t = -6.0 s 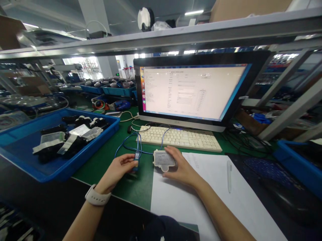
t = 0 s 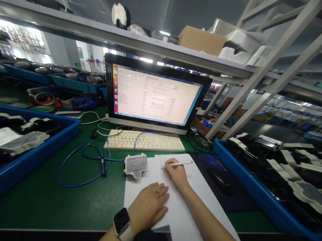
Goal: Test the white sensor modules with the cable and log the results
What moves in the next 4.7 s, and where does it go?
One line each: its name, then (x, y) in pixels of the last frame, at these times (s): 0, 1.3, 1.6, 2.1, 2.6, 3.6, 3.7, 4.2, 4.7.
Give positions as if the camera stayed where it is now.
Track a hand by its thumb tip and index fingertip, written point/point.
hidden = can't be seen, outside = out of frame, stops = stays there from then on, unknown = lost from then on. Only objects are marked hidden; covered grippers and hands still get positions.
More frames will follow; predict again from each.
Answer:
white pen: (178, 164) (181, 169) (181, 169) (184, 168) (186, 164) (186, 164) (186, 164) (185, 165) (184, 168)
right hand: (166, 163)/(167, 165) (168, 167)/(172, 173) (168, 167)/(172, 172) (170, 165)/(175, 171) (173, 161)/(173, 161) (173, 161)/(176, 165) (173, 162)/(175, 165) (172, 161)/(176, 165) (172, 166)/(176, 171)

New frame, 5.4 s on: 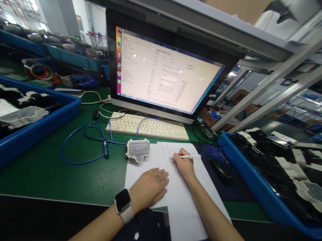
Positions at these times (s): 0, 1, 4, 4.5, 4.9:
white sensor module: hidden hidden hidden (314, 185) (287, 158)
white pen: (186, 157) (187, 156) (185, 164) stops
right hand: (175, 155)/(179, 160) (176, 154)/(180, 159) (189, 152)/(197, 163) (294, 184)/outside (266, 161)/(302, 151)

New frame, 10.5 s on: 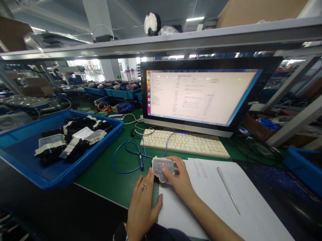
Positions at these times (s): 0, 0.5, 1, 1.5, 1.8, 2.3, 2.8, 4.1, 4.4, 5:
blue cable with probe: (141, 161) (141, 161) (141, 161) (141, 161) (141, 161) (144, 149) (155, 154) (155, 157) (154, 162) (154, 163)
left hand: (158, 193)/(155, 173) (158, 193)/(155, 173) (158, 193)/(155, 172) (156, 192)/(154, 173) (142, 163)/(137, 160) (146, 159)/(143, 153) (155, 162)/(153, 155) (155, 164)/(155, 158) (153, 167)/(156, 160) (154, 167)/(157, 161)
right hand: (165, 168)/(167, 160) (165, 168)/(167, 160) (165, 168)/(166, 160) (165, 168)/(166, 160) (170, 167)/(167, 159) (161, 180)/(167, 155) (160, 179)/(165, 156) (159, 181)/(165, 156) (202, 179)/(203, 158) (282, 207)/(282, 190)

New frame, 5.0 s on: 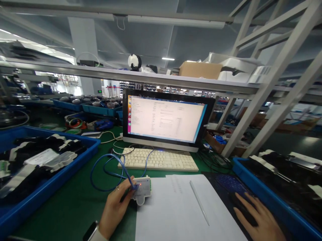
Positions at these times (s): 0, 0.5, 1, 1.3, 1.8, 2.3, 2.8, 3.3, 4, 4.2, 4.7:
blue cable with probe: (133, 186) (132, 185) (132, 186) (132, 186) (132, 186) (133, 186) (116, 181) (122, 185) stops
white pen: (199, 202) (199, 202) (199, 202) (199, 202) (199, 202) (199, 202) (197, 196) (210, 187) (194, 194) stops
left hand: (133, 191)/(136, 182) (132, 191)/(135, 182) (132, 192)/(134, 183) (132, 191)/(135, 182) (132, 191)/(135, 182) (132, 191)/(135, 182) (120, 185)/(116, 173) (142, 207)/(150, 197) outside/(183, 219) stops
right hand: (237, 211)/(236, 196) (238, 209)/(234, 195) (238, 209)/(234, 196) (238, 208)/(234, 196) (238, 209)/(234, 195) (238, 209)/(234, 196) (202, 199)/(210, 209) (198, 189)/(202, 192) (182, 192)/(187, 198) stops

